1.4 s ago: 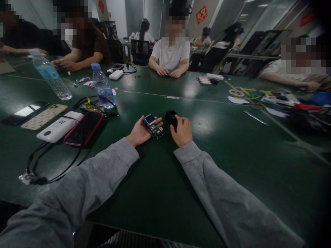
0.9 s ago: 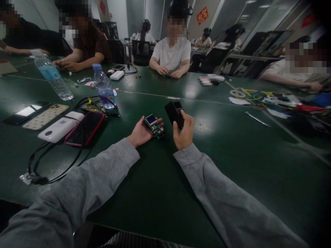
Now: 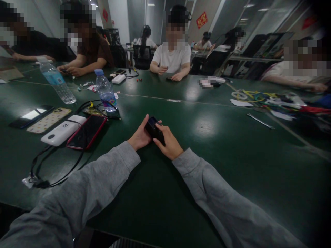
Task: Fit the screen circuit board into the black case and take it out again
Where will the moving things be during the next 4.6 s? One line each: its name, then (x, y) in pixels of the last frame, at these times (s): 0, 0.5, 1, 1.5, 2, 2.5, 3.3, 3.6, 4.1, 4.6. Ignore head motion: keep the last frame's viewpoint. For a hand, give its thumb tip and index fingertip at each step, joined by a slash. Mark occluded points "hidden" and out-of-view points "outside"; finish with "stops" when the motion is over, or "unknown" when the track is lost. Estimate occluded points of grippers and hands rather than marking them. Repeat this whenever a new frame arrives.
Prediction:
green circuit board with small screen: (153, 124) (157, 127) (165, 123) (167, 122) (162, 124) (155, 126) stops
black plastic case: (155, 130) (158, 131) (165, 126) (166, 126) (162, 129) (157, 130) (172, 120) (181, 119) (177, 123) (176, 123)
left hand: (148, 115)/(159, 118) (155, 120)/(164, 120) (161, 127)/(163, 122) (164, 131)/(163, 122) (156, 118)/(165, 122) (149, 115)/(163, 120) (148, 115)/(159, 119) (147, 114)/(156, 118) stops
right hand: (154, 138)/(155, 124) (159, 134)/(163, 127) (166, 129)/(172, 127) (167, 129)/(174, 127) (164, 132)/(168, 127) (158, 133)/(159, 127) (170, 128)/(179, 111) (179, 124)/(187, 112) (177, 127)/(181, 117) (176, 128)/(179, 119)

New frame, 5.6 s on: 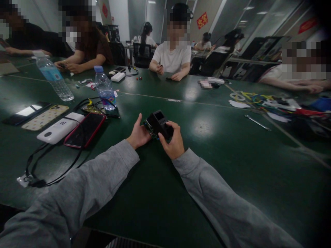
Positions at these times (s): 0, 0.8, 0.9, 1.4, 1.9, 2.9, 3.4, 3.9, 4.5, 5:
green circuit board with small screen: (149, 127) (154, 123) (155, 124) (157, 125) (159, 126) (164, 123) (158, 126) (155, 124) (151, 128) (155, 127)
black plastic case: (159, 125) (157, 128) (157, 130) (159, 131) (161, 131) (164, 126) (160, 130) (158, 127) (161, 125) (177, 119)
left hand: (143, 114)/(157, 118) (155, 122)/(159, 119) (156, 123)/(160, 119) (157, 122)/(163, 118) (160, 123)/(164, 122) (163, 131)/(161, 121) (152, 114)/(165, 121) (148, 113)/(162, 119) (147, 114)/(158, 120) (146, 113)/(158, 118)
right hand: (160, 134)/(166, 123) (157, 134)/(162, 127) (160, 131)/(164, 126) (161, 134)/(167, 128) (162, 132)/(170, 128) (168, 128)/(175, 126) (162, 132)/(169, 128) (158, 132)/(162, 124) (161, 134)/(167, 119) (177, 126)/(183, 114)

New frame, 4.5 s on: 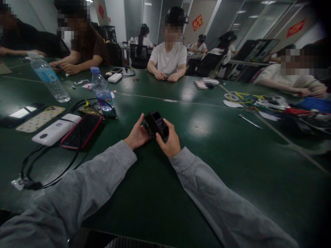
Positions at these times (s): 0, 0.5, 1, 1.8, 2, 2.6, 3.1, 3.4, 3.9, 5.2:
green circuit board with small screen: (148, 128) (152, 128) (152, 127) (152, 126) (148, 129) (151, 123) (154, 125) (155, 125) (162, 122) (162, 123)
black plastic case: (157, 125) (173, 119) (171, 123) (164, 120) (158, 123) (153, 130) (155, 131) (156, 130) (162, 126) (162, 127)
left hand: (144, 115)/(155, 120) (143, 114)/(154, 118) (143, 115)/(155, 119) (143, 115)/(156, 119) (143, 115)/(156, 120) (148, 117)/(156, 118) (153, 122)/(160, 119) (154, 122)/(161, 120) (161, 130)/(159, 122) (161, 130)/(158, 121)
right hand: (157, 134)/(163, 119) (173, 126)/(179, 114) (171, 128)/(175, 118) (164, 130)/(170, 115) (159, 133)/(163, 118) (151, 138)/(154, 124) (158, 131)/(160, 127) (158, 133)/(162, 127) (164, 127)/(170, 126) (164, 129)/(170, 127)

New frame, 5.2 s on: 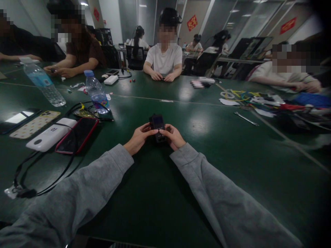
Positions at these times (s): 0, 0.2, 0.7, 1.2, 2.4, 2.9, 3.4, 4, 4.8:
green circuit board with small screen: (158, 124) (158, 124) (152, 127) (149, 125) (150, 130) (150, 129) (150, 130) (146, 130) (148, 126)
black plastic case: (158, 128) (158, 128) (153, 132) (151, 129) (169, 120) (165, 125) (164, 125) (153, 125) (150, 131)
left hand: (157, 131)/(154, 122) (156, 131)/(154, 122) (143, 116)/(156, 125) (142, 118)/(151, 125) (143, 118)/(153, 122) (143, 118)/(153, 122) (143, 118)/(153, 122) (141, 118)/(153, 123) (146, 120)/(153, 121)
right hand: (160, 130)/(166, 128) (160, 130)/(166, 127) (155, 134)/(157, 127) (150, 136)/(154, 124) (167, 127)/(174, 116) (164, 130)/(169, 119) (165, 131)/(167, 119) (156, 134)/(158, 120) (148, 141)/(150, 126)

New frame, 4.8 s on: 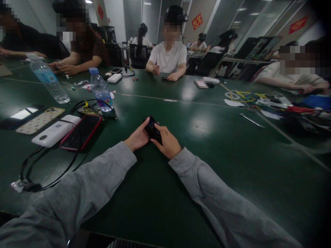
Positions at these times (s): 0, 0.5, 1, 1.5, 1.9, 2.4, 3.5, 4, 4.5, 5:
green circuit board with small screen: (152, 125) (154, 125) (156, 124) (159, 122) (159, 122) (160, 122) (154, 126) (154, 125) (152, 128) (156, 128)
black plastic case: (154, 130) (155, 130) (157, 129) (159, 126) (158, 126) (160, 127) (156, 128) (157, 128) (157, 128) (178, 118)
left hand: (150, 119)/(157, 120) (153, 122)/(159, 122) (157, 126)/(160, 124) (160, 131)/(157, 121) (159, 130)/(156, 120) (159, 131)/(156, 120) (148, 118)/(156, 125) stops
right hand: (151, 139)/(154, 125) (158, 133)/(161, 127) (160, 131)/(165, 127) (162, 129)/(166, 125) (163, 128)/(166, 123) (161, 130)/(165, 122) (160, 131)/(158, 126) (159, 131)/(161, 122) (158, 136)/(161, 118) (175, 124)/(184, 112)

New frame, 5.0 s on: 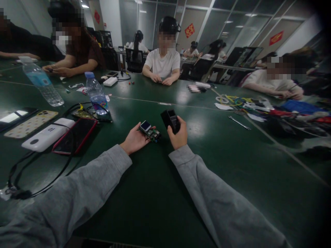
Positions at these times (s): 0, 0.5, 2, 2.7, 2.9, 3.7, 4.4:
green circuit board with small screen: (150, 131) (150, 132) (146, 129) (150, 129) (151, 129) (154, 126) (155, 125)
black plastic case: (171, 121) (166, 126) (149, 131) (152, 132) (153, 133) (154, 128) (155, 129)
left hand: (142, 122)/(151, 125) (143, 122)/(152, 126) (137, 120)/(151, 126) (148, 125)/(151, 127) (149, 125)/(153, 127) (156, 132)/(151, 124) (156, 132)/(151, 125)
right hand: (168, 127)/(176, 116) (166, 130)/(169, 121) (150, 138)/(151, 125) (153, 134)/(155, 128) (153, 136)/(155, 129) (158, 131)/(163, 128) (158, 131)/(163, 129)

